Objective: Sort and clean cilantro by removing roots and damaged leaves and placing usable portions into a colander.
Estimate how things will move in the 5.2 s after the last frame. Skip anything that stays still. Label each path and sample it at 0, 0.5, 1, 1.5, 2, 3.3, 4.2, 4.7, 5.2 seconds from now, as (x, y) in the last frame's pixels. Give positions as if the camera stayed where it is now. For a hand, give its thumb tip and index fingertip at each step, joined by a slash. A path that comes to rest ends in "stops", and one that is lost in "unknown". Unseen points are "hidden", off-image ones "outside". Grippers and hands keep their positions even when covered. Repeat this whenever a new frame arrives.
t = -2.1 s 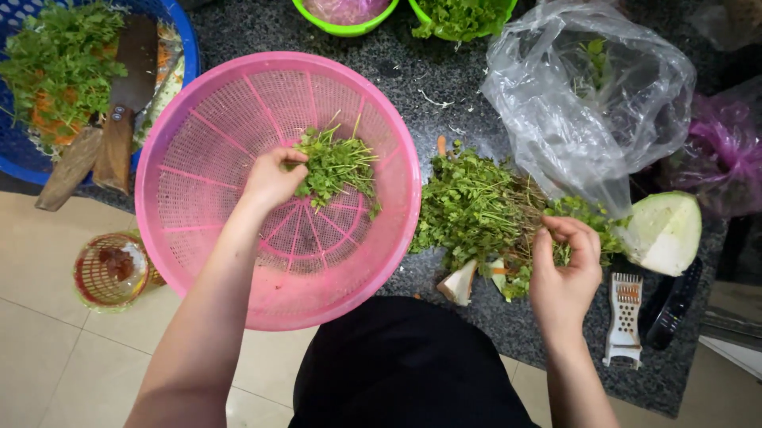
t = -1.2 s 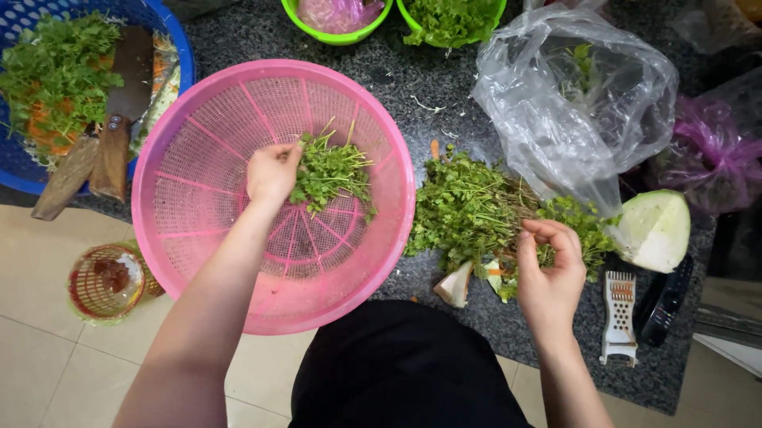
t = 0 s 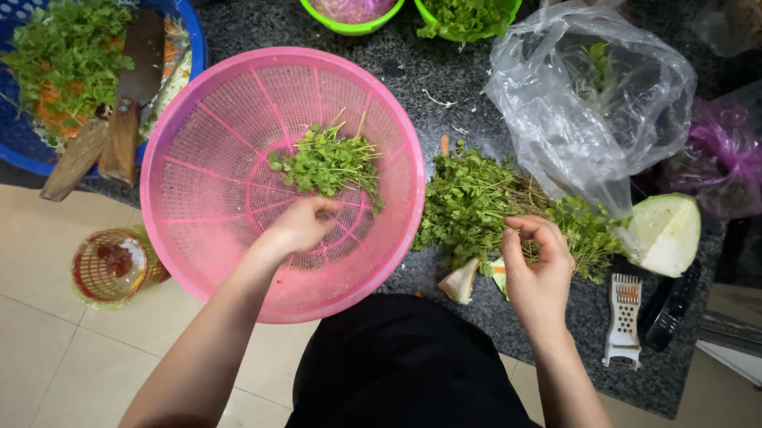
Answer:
small leafy cilantro piece: hidden hidden hidden hidden (325, 153) (416, 178) hidden hidden hidden
left hand: (334, 225)/(339, 208) (311, 160)/(321, 160) (301, 156)/(306, 148) (291, 148)/(292, 144) (329, 158)/(332, 155) (403, 174)/(411, 180) (475, 250)/(487, 216) (490, 277)/(504, 254) (511, 269)/(512, 259)
right hand: (509, 231)/(510, 224) (511, 234)/(512, 227) (509, 233)/(511, 225) (508, 234)/(510, 225) (510, 236)/(512, 226) (542, 242)/(543, 233) (570, 257)/(572, 248) (514, 201)/(518, 193) (519, 207)/(525, 199)

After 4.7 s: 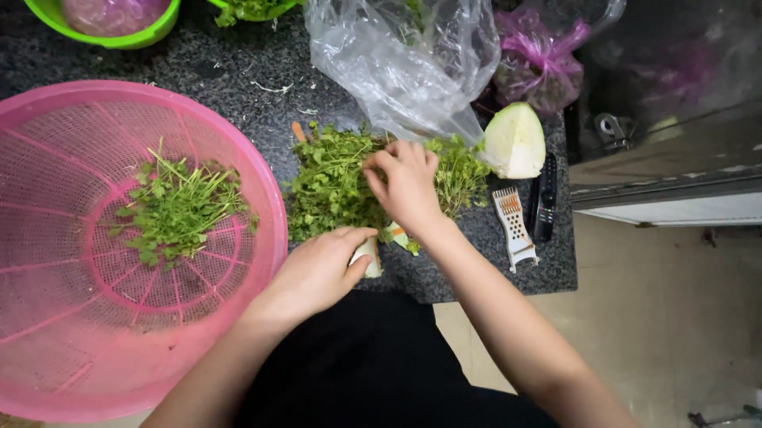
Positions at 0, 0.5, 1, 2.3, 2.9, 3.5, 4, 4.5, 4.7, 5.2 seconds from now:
short thin cilantro sprig: hidden (374, 179) (390, 203) (383, 207) (391, 209) (378, 200) (222, 175) hidden hidden hidden
left hand: (366, 259)/(372, 231) (382, 243)/(382, 232) (385, 201)/(389, 192) (373, 191)/(374, 192) (384, 201)/(388, 192) (374, 194)/(375, 186) (236, 170)/(239, 174) (305, 199)/(309, 174) (317, 207)/(325, 187) (377, 192)/(380, 184)
right hand: (367, 175)/(367, 167) (369, 181)/(371, 172) (400, 205)/(401, 202) (395, 210)/(387, 219) (397, 208)/(391, 210) (403, 201)/(400, 217) (430, 192)/(433, 180) (367, 162)/(363, 151) (367, 166)/(367, 158) (396, 183)/(392, 174)

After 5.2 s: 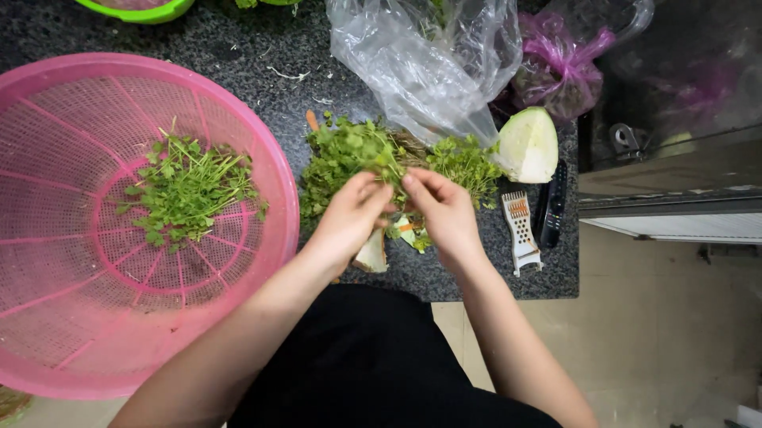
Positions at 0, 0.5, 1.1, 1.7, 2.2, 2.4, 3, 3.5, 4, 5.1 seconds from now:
long branching cilantro sprig: (371, 157) (377, 154) (415, 128) (389, 130) (384, 132) (388, 132) (377, 132) (371, 137) (225, 125) hidden
left hand: (388, 189)/(391, 181) (377, 173)/(373, 162) (379, 183)/(339, 155) (395, 162)/(394, 159) (388, 173)/(386, 164) (390, 171)/(384, 165) (396, 170)/(395, 167) (404, 182)/(399, 178) (276, 150)/(280, 149) (382, 222)/(384, 211)
right hand: (408, 182)/(404, 173) (412, 192)/(408, 192) (436, 178)/(433, 172) (418, 187)/(414, 180) (416, 189)/(409, 189) (417, 188)/(411, 186) (408, 195)/(402, 190) (419, 188)/(410, 186) (479, 201)/(484, 200) (406, 191)/(412, 183)

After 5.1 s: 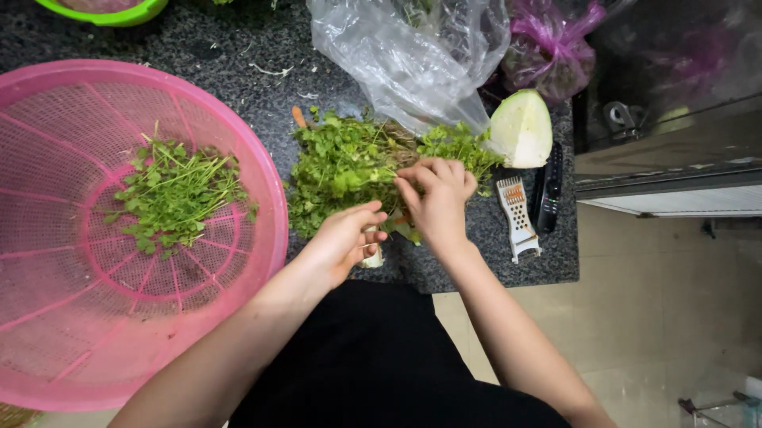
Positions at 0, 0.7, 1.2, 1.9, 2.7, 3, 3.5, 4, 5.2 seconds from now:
leafy cilantro sprig: (367, 181) (368, 174) (374, 175) (385, 168) (403, 165) (377, 182) (369, 184) (345, 174) hidden
left hand: (376, 217)/(378, 205) (354, 174)/(353, 150) (352, 177)/(352, 155) (372, 184)/(365, 156) (397, 216)/(395, 207) (384, 192)/(374, 190) (382, 191)/(380, 180) (361, 179)/(357, 173) (389, 241)/(385, 219)
right hand: (398, 184)/(403, 176) (396, 201)/(397, 193) (405, 195)/(398, 193) (401, 198)/(393, 202) (415, 191)/(409, 195) (403, 198)/(399, 199) (401, 196)/(394, 193) (432, 185)/(433, 178) (400, 180)/(403, 170)

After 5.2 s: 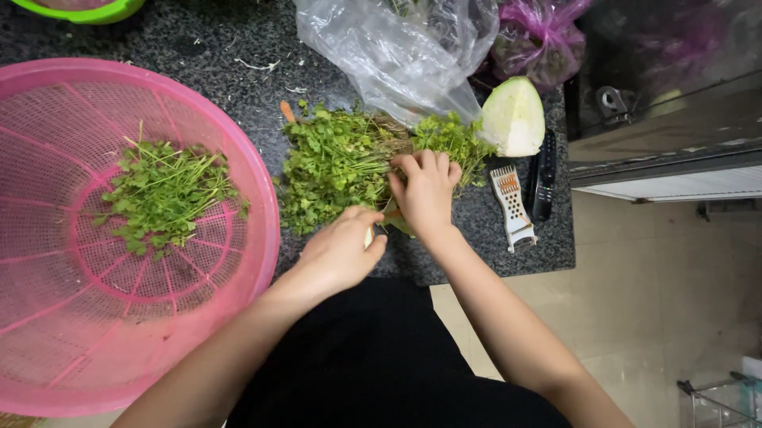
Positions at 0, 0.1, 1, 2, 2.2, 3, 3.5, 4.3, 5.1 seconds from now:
slender cilantro sprig: hidden (378, 181) (368, 161) (386, 126) (386, 127) (390, 136) (372, 142) (184, 152) hidden
left hand: (382, 239)/(378, 217) (383, 239)/(378, 212) (386, 225)/(390, 192) (380, 159)/(388, 145) (381, 157)/(386, 147) (380, 166)/(378, 161) (376, 166)/(378, 167) (183, 160)/(180, 162) (229, 175)/(206, 151)
right hand: (392, 177)/(395, 167) (391, 178)/(396, 170) (406, 167)/(412, 169) (430, 175)/(430, 182) (421, 181)/(421, 188) (400, 185)/(397, 180) (401, 180)/(395, 185) (526, 182)/(548, 172) (516, 189)/(543, 180)

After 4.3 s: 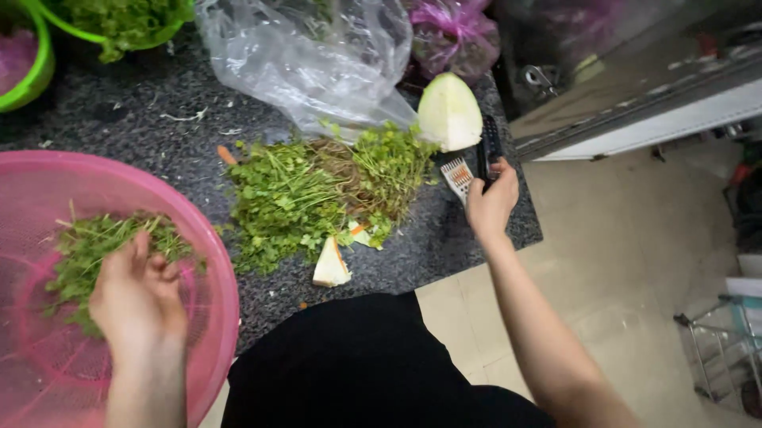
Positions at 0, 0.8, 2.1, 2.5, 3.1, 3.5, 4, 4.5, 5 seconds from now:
large bushy cilantro sprig: hidden hidden hidden hidden (311, 203) (325, 147) (312, 174) (303, 190) (288, 192)
left hand: (129, 246)/(127, 248) (178, 249)/(152, 230) (290, 251)/(293, 235) (329, 245)/(331, 228) (339, 254)/(327, 210) (331, 256)/(316, 219) (331, 214)/(337, 203) (299, 197)/(314, 192) (305, 204)/(305, 198)
right hand: (477, 178)/(495, 164) (471, 186)/(494, 172) (344, 210)/(344, 199) (339, 211)/(339, 200) (329, 202)/(336, 199) (393, 159)/(388, 158) (374, 187)/(369, 185) (348, 224)/(350, 215) (344, 232)/(345, 222)

